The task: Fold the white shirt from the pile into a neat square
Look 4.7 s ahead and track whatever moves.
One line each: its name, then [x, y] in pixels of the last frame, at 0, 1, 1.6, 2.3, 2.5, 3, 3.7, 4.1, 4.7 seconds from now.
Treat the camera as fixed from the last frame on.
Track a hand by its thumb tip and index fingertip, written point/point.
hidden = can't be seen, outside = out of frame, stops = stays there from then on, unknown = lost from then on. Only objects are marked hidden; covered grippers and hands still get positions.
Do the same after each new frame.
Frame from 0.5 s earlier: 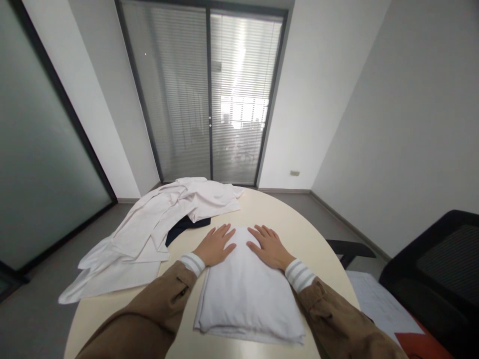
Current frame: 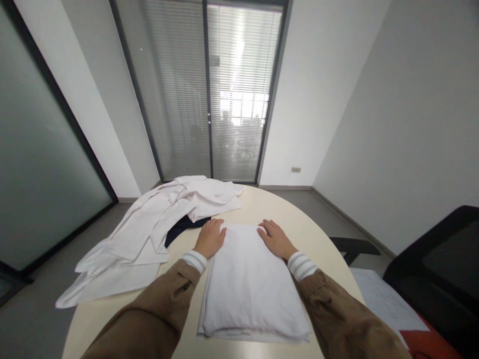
folded white shirt: [249, 279] [254, 260] [248, 249] [250, 246] [249, 248] [248, 248] [246, 249] [250, 250] [243, 250]
left hand: [225, 229]/[225, 222] [232, 229]/[227, 219] [226, 237]/[227, 216] [226, 231]/[227, 226] [223, 226]/[224, 222] [218, 221]/[225, 223] [222, 223]/[220, 215] [243, 257]/[247, 237] [234, 247]/[236, 231]
right hand: [259, 229]/[258, 226] [274, 217]/[277, 215] [266, 238]/[262, 226] [268, 238]/[264, 226] [269, 237]/[262, 227] [267, 237]/[262, 228] [266, 237]/[264, 235] [264, 231]/[257, 221] [240, 277]/[233, 240]

